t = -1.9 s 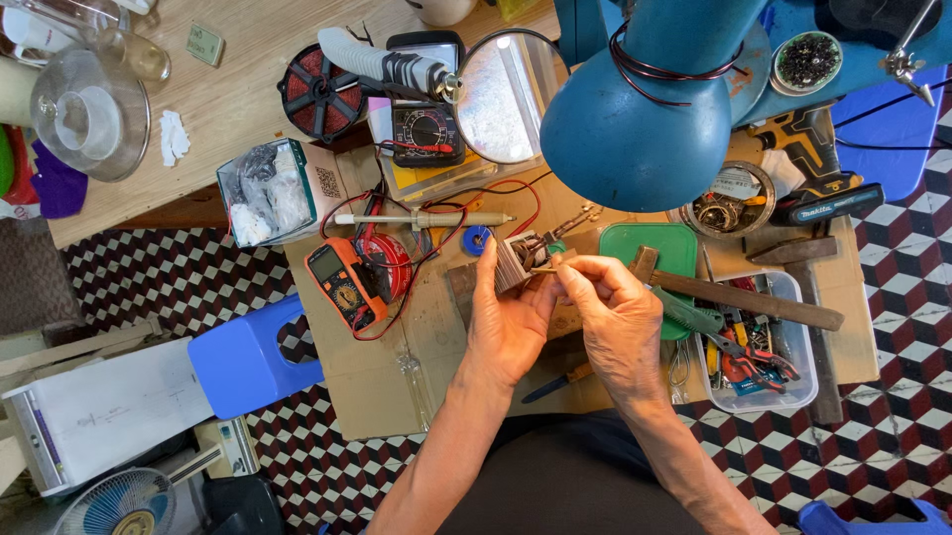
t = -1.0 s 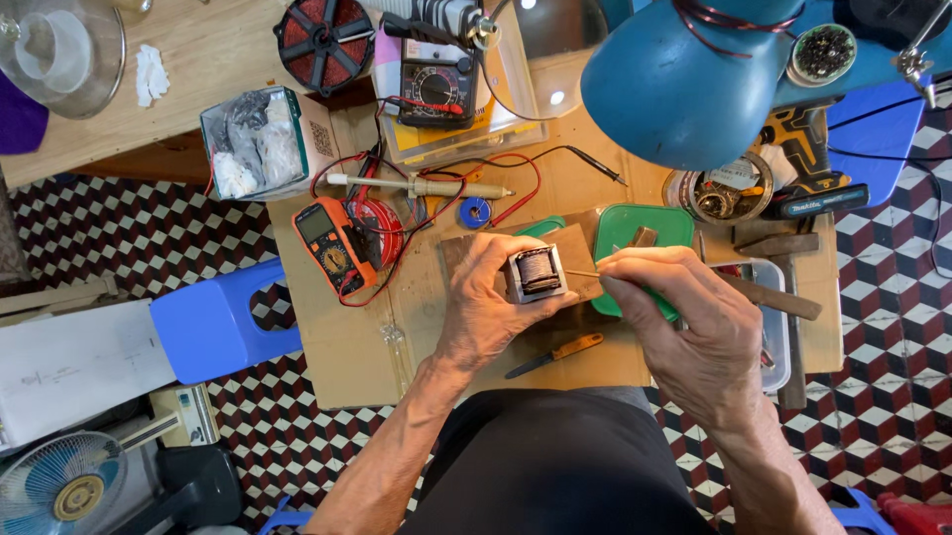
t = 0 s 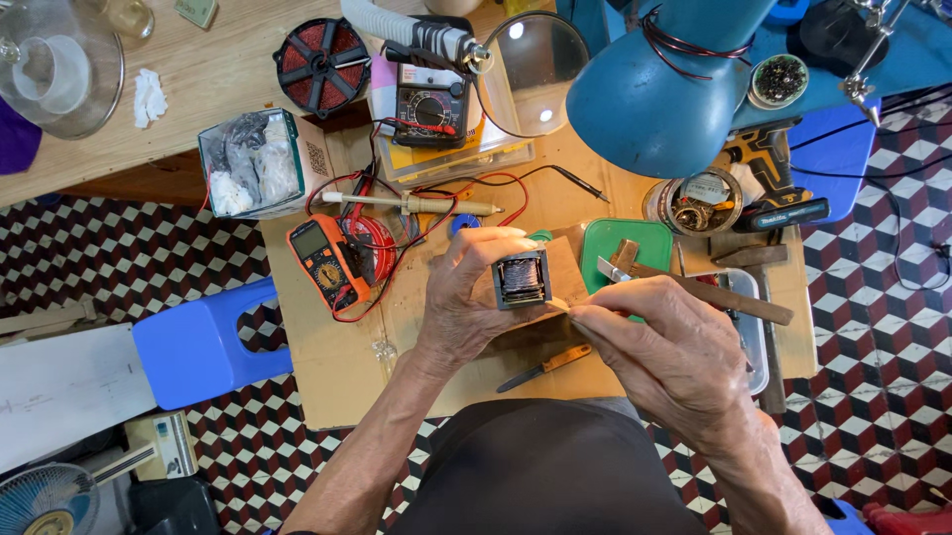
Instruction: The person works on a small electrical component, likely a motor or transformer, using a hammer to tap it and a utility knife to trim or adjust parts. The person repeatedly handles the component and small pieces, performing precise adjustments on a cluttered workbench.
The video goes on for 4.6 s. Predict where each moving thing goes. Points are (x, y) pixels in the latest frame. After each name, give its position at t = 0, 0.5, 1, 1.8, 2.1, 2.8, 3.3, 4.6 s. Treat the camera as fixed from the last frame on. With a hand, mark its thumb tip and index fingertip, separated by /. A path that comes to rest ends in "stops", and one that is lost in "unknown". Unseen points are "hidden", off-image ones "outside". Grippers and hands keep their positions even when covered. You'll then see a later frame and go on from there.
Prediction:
thin wooden shim: (559, 306) (526, 319) (535, 306) (554, 279) (548, 276) stops
left hand: (557, 310)/(521, 248) (559, 310)/(523, 248) (553, 312)/(533, 250) (548, 313)/(532, 259) (527, 304)/(525, 250) (524, 294)/(526, 246) stops
right hand: (583, 334)/(580, 310) (556, 349)/(542, 327) (553, 325)/(545, 306) (576, 272)/(571, 276) (568, 270)/(562, 274) (565, 268)/(559, 272) (559, 265)/(556, 269) (557, 263)/(554, 269)

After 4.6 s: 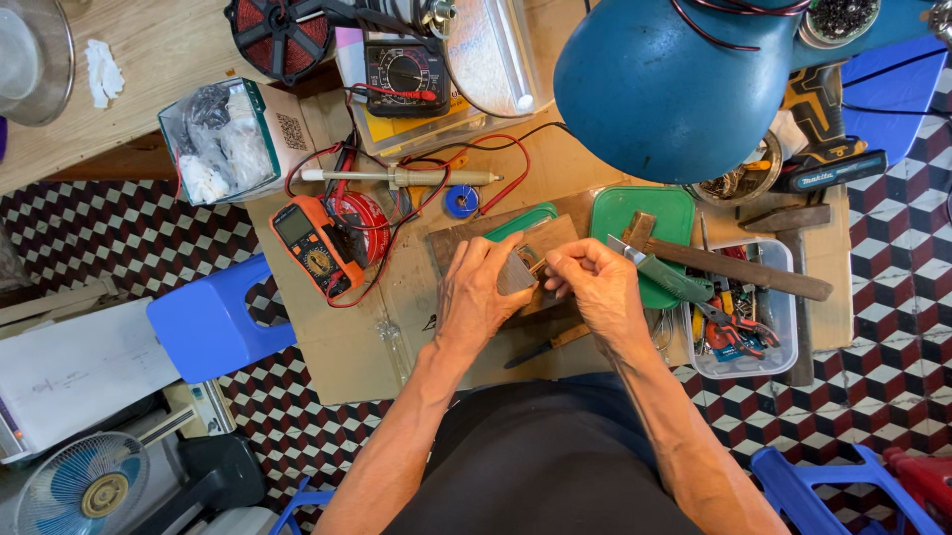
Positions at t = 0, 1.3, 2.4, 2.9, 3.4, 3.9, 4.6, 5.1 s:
left hand: (525, 292)/(517, 234) (531, 284)/(511, 236) (529, 284)/(501, 234) (527, 284)/(506, 239) (527, 283)/(505, 240) (527, 281)/(505, 239) (530, 282)/(513, 250) (523, 258)/(516, 254)
right hand: (554, 255)/(552, 260) (549, 251)/(550, 259) (685, 268)/(688, 230) (553, 242)/(552, 246) (562, 235)/(555, 245) (555, 239)/(558, 243) (719, 346)/(745, 320) (715, 339)/(731, 320)

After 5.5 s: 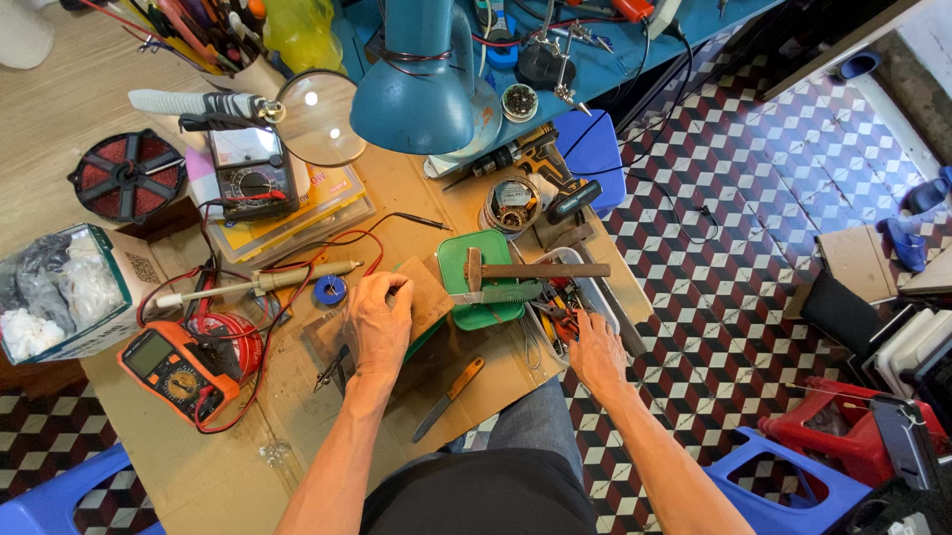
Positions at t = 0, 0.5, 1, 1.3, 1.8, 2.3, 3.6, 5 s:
hammer with wooden handle: (531, 270) (531, 270) (531, 270) (531, 270) (531, 270) (531, 270) (538, 246) (480, 264)
green utility knife: (498, 294) (498, 294) (498, 294) (498, 294) (495, 290) (482, 286) (488, 270) (488, 270)
left hand: (408, 284)/(402, 284) (422, 296)/(395, 266) (408, 296)/(397, 280) (410, 292)/(398, 280) (403, 284)/(393, 282) (407, 290)/(393, 279) (405, 310)/(364, 288) (398, 303)/(372, 261)
right hand: (571, 343)/(579, 310) (516, 286)/(514, 255) (512, 269)/(507, 250) (509, 263)/(508, 248) (498, 301)/(483, 277) (478, 301)/(473, 273) (523, 261)/(518, 235) (469, 263)/(459, 240)

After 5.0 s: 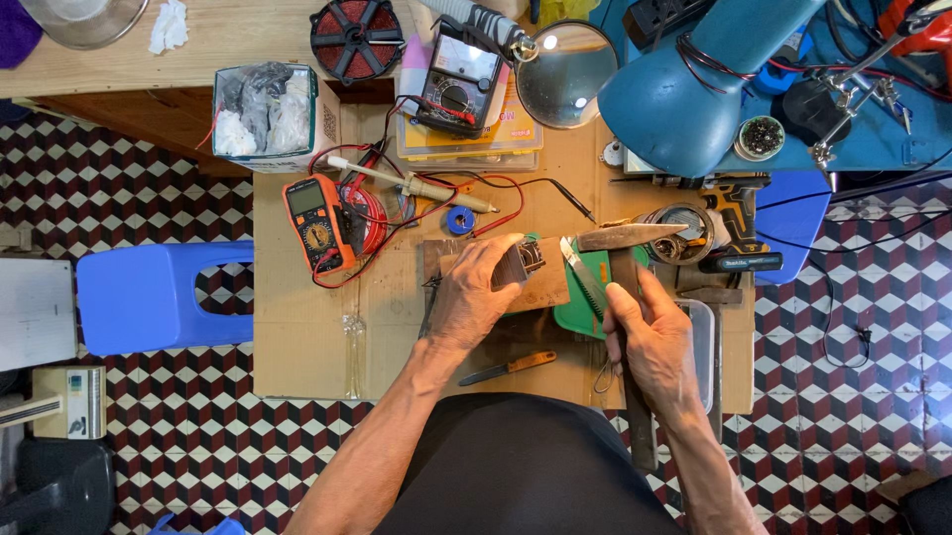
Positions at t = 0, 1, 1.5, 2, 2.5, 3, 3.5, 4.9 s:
small transformer with copper coil: (519, 262) (515, 263) (502, 274) (517, 283) (592, 274) (616, 287) (615, 284) (522, 276)
hammer with wooden handle: (629, 305) (614, 307) (658, 319) (644, 319) (683, 332) (683, 332) (683, 332) (640, 312)
left hand: (517, 285)/(518, 235) (517, 287)/(514, 236) (514, 302)/(490, 248) (534, 316)/(508, 258) (601, 310)/(586, 243) (622, 325)/(613, 254) (612, 317)/(609, 253) (532, 283)/(528, 259)
right hand: (610, 292)/(608, 262) (596, 299)/(601, 264) (643, 316)/(657, 285) (626, 314)/(638, 287) (658, 299)/(680, 264) (673, 317)/(710, 260) (660, 321)/(687, 271) (622, 304)/(634, 281)

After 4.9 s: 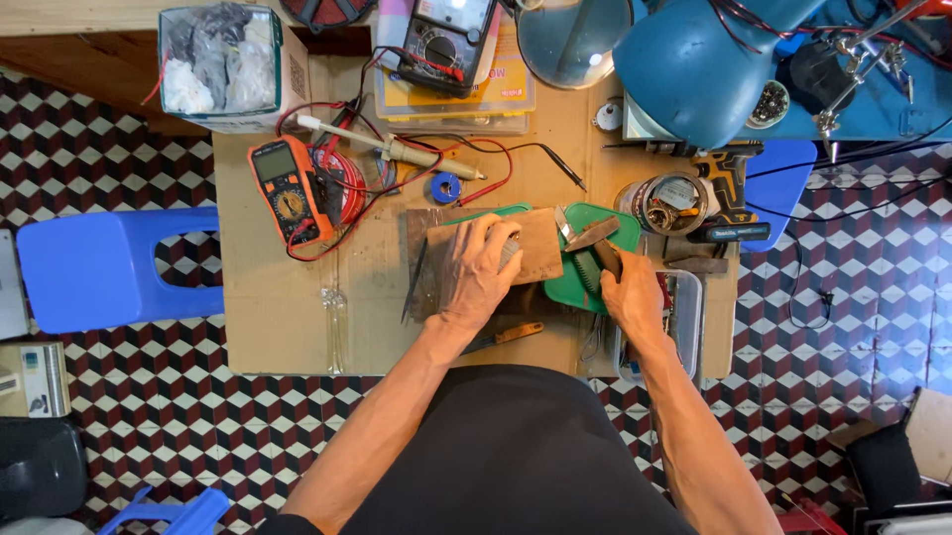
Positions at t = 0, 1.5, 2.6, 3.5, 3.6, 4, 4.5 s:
hammer with wooden handle: (620, 279) (583, 297) (584, 303) stops
left hand: (516, 255)/(513, 230) (498, 268)/(494, 222) (501, 267)/(500, 214) (522, 257)/(507, 216) (523, 260)/(507, 216) (506, 265)/(506, 218) (507, 266)/(508, 218)
right hand: (604, 272)/(616, 248) (571, 260)/(559, 261) (578, 263)/(563, 266) (571, 268)/(557, 269) stops

